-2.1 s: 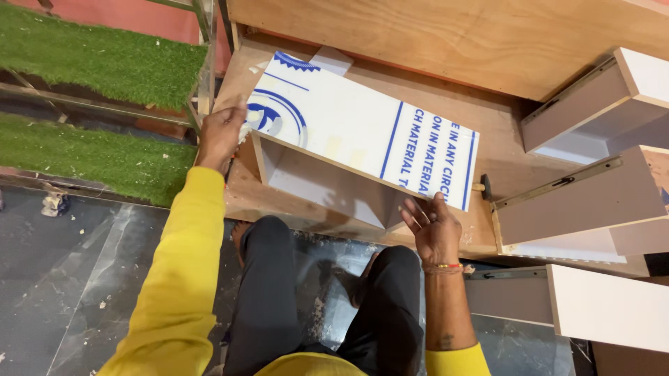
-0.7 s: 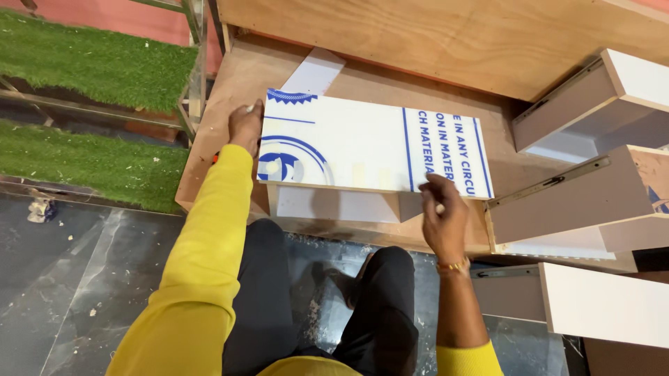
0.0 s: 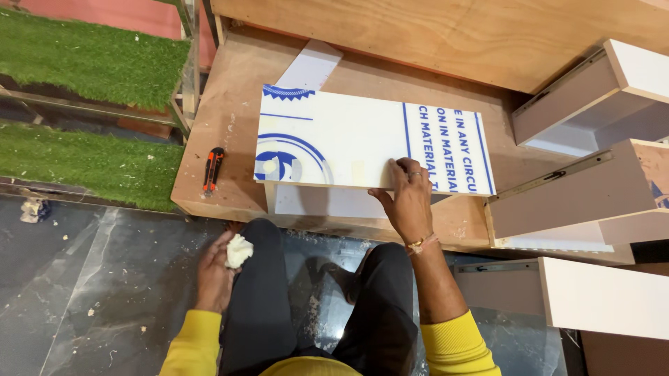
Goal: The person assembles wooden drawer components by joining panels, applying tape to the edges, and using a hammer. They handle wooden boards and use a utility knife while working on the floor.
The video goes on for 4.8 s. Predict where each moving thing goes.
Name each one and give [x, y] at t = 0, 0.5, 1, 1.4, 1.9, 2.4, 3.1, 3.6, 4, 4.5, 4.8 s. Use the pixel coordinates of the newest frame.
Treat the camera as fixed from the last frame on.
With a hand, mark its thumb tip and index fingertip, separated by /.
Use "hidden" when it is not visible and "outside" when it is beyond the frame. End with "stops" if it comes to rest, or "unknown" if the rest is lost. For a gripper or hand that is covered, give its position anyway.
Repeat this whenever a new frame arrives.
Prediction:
crumpled wad of masking tape: [238, 251] [299, 276] [310, 284] [303, 290] [298, 281] [292, 272] [293, 271] [291, 257] [288, 268] [280, 277] [287, 273]
left hand: [226, 247]/[233, 234] [291, 267]/[302, 260] [306, 272]/[319, 270] [298, 269]/[306, 285] [292, 271]/[304, 265] [282, 264]/[295, 257] [283, 264]/[294, 255] [278, 251]/[296, 246] [285, 258]/[291, 246] [283, 273]/[285, 266] [280, 267]/[288, 255]
right hand: [371, 189]/[391, 164] [372, 190]/[394, 167] [374, 189]/[391, 165] [397, 166]/[399, 166] [394, 177]/[397, 176] [377, 202]/[380, 203] [372, 214]/[372, 202] [335, 260]/[321, 268] [373, 176]/[368, 174] [372, 167]/[369, 164] [366, 169]/[368, 169]

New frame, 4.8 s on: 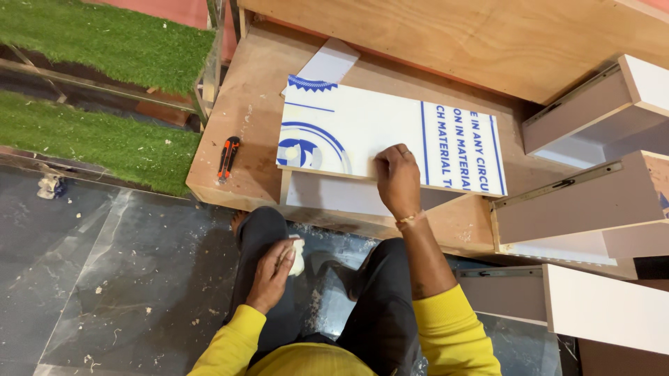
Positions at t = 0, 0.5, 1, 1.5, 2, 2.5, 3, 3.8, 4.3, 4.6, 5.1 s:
crumpled wad of masking tape: [296, 257] [308, 205] [323, 144] [320, 149] [309, 140] [304, 140] [305, 140] [307, 141] [310, 138] [320, 144] [281, 126]
left hand: [290, 250]/[298, 240] [318, 138]/[327, 124] [317, 131]/[326, 122] [314, 130]/[327, 125] [320, 136]/[319, 129] [309, 122]/[314, 127] [309, 123]/[313, 127] [302, 121]/[314, 124] [304, 123]/[314, 120] [323, 150]/[325, 129] [271, 109]/[283, 106]
right hand: [381, 161]/[382, 160] [370, 198]/[370, 194] [381, 201]/[379, 200] [336, 222]/[342, 201] [362, 145]/[355, 139] [348, 148]/[344, 147] [345, 153]/[345, 149] [345, 196]/[342, 189] [324, 230]/[328, 209] [337, 170]/[332, 172] [321, 146]/[316, 146]

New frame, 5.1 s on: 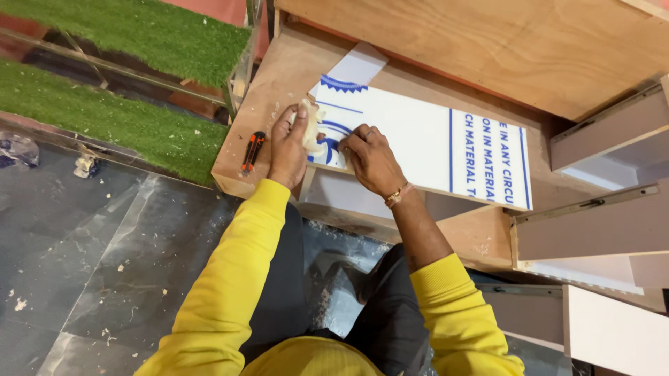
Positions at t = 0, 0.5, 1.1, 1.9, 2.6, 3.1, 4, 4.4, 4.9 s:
crumpled wad of masking tape: [310, 125] [286, 156] [265, 249] [288, 249] [299, 202] [270, 221] [277, 276] [277, 276] [273, 267]
left hand: [303, 108]/[314, 106] [275, 143]/[282, 134] [261, 237]/[269, 235] [293, 236]/[281, 201] [301, 202]/[303, 164] [285, 233]/[272, 202] [275, 259]/[277, 254] [274, 260]/[278, 254] [272, 252]/[278, 240]
right hand: [348, 148]/[342, 148] [348, 152]/[341, 150] [341, 154]/[336, 149] [339, 153]/[336, 150] [343, 213]/[338, 197] [302, 256]/[305, 253] [321, 155]/[308, 151] [320, 152]/[310, 150] [334, 155]/[315, 146]

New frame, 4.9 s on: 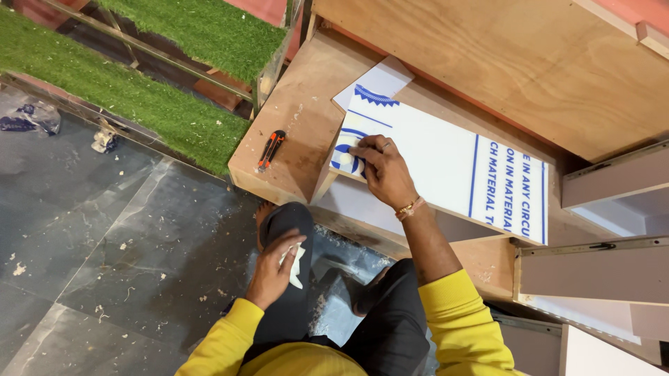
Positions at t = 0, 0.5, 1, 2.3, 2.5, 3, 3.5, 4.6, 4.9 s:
crumpled wad of masking tape: [294, 263] hidden hidden hidden hidden hidden [313, 172] [328, 282] [326, 277]
left hand: [295, 248]/[302, 237] [337, 163]/[335, 152] [338, 155]/[332, 153] [336, 157]/[335, 152] [349, 169]/[340, 154] [345, 156]/[336, 149] [304, 153]/[310, 150] [339, 262]/[338, 269] [338, 264]/[335, 262]
right hand: [370, 163]/[354, 152] [373, 154]/[361, 146] [375, 152]/[366, 141] [376, 152]/[370, 139] [377, 151]/[370, 138] [376, 152]/[369, 138] [377, 149]/[368, 137] [360, 156]/[352, 148] [357, 156]/[355, 146]

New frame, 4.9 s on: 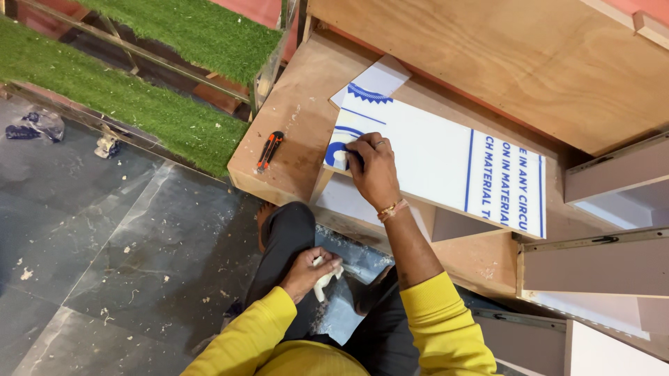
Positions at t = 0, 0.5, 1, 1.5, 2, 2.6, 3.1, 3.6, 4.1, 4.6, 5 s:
white wooden drawer: [432, 170] [432, 170] [432, 170] [432, 170] [432, 170] [432, 158] [433, 149] [436, 155] [452, 155] stops
crumpled wad of masking tape: [325, 278] [327, 277] [321, 277] [306, 261] [335, 228] [328, 111] [331, 139] [346, 183] [356, 182] stops
blue-printed protective plastic film: [434, 161] [434, 161] [434, 161] [434, 161] [434, 161] [436, 151] [436, 144] [438, 154] [429, 178] stops
left hand: [336, 264]/[333, 263] [332, 261]/[334, 254] [333, 261]/[337, 248] [293, 239]/[307, 237] [345, 201]/[348, 193] [359, 101]/[356, 82] [356, 126]/[348, 104] [367, 162]/[352, 140] [376, 165]/[359, 138] stops
right hand: [351, 157]/[349, 147] [354, 155]/[354, 152] [344, 176]/[344, 173] [342, 242]/[343, 243] [394, 229]/[394, 212] [438, 184]/[444, 186] [471, 175]/[471, 172] [536, 94]/[541, 82] [526, 78]/[523, 76] [533, 79]/[529, 80] [524, 80]/[525, 80]

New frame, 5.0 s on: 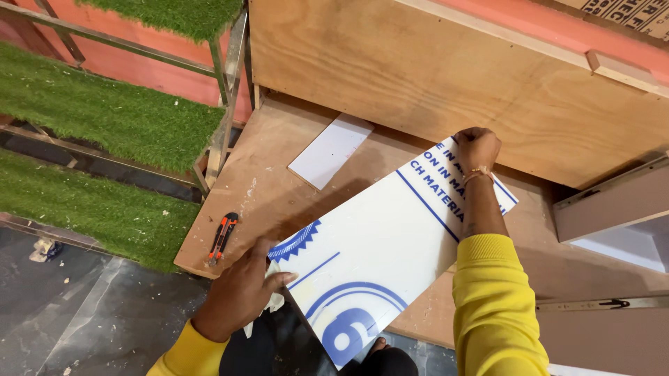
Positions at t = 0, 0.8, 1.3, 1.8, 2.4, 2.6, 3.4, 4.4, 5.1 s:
white wooden drawer: [379, 243] [379, 243] [383, 243] [378, 242] [378, 254] [372, 252] [376, 261] [382, 252] [366, 283]
crumpled wad of masking tape: [272, 301] [272, 300] [273, 292] [270, 288] [272, 299] [264, 299] hidden hidden outside
blue-printed protective plastic film: [379, 243] [377, 242] [382, 238] [374, 243] [368, 247] [359, 247] [360, 253] outside outside
left hand: [291, 274]/[275, 243] [291, 273]/[274, 244] [298, 269]/[279, 240] [293, 266]/[277, 240] [289, 273]/[277, 238] [283, 275]/[272, 238] [321, 368]/[322, 334] [312, 360]/[305, 326] [278, 372]/[280, 356]
right hand: [460, 135]/[461, 134] [458, 143]/[469, 131] [467, 176]/[467, 175] [423, 231]/[430, 231] [464, 244]/[467, 243] [441, 246]/[458, 234] [429, 257]/[428, 253] outside [324, 288]/[328, 260]

